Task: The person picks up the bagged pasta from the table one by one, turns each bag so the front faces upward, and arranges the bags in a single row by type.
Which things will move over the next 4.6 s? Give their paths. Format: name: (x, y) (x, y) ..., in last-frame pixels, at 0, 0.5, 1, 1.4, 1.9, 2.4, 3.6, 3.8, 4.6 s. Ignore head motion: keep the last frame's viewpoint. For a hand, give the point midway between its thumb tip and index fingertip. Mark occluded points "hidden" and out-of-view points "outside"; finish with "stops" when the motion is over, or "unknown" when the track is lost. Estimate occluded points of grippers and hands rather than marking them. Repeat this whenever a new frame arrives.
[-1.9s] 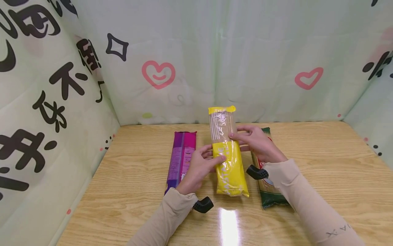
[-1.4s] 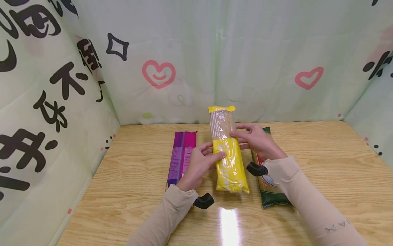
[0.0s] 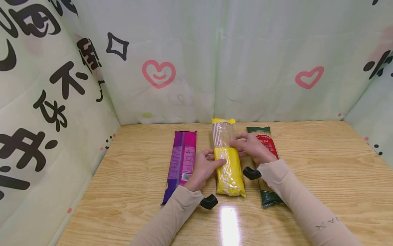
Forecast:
left hand: (227, 154) (227, 156) (228, 156) (223, 153) (213, 149) (200, 148) (177, 151) (176, 152) (178, 155)
right hand: (236, 140) (236, 142) (236, 144) (238, 145) (230, 140) (221, 140) (203, 146) (202, 147) (199, 150)

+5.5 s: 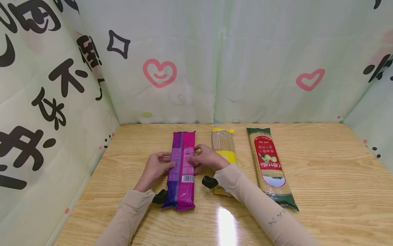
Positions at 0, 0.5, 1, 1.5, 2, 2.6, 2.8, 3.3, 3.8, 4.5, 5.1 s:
purple and pink spaghetti bag: (181, 168) (181, 167) (183, 164) (184, 162) (185, 159) (183, 157) (183, 157) (182, 156) (184, 155) (186, 154) (189, 153)
left hand: (180, 157) (179, 156) (180, 152) (183, 149) (187, 147) (189, 146) (187, 147) (185, 146) (186, 146) (187, 144) (190, 144)
right hand: (196, 154) (195, 154) (196, 148) (196, 145) (195, 141) (192, 136) (191, 137) (194, 138) (199, 137) stops

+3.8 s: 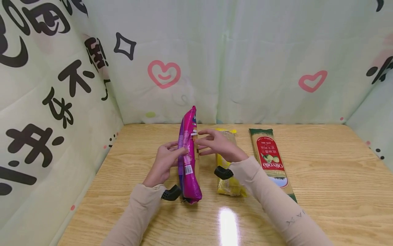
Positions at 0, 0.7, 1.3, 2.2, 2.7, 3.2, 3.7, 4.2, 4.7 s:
purple and pink spaghetti bag: (187, 154) (190, 153) (192, 152) (191, 149) (190, 149) stops

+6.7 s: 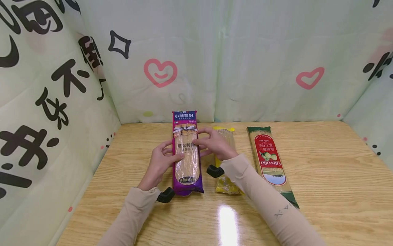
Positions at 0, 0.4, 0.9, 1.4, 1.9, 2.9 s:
purple and pink spaghetti bag: (186, 152) (186, 154) (185, 158) (185, 159) stops
right hand: (199, 136) (198, 140) (198, 143) (197, 146) (198, 146) (205, 142)

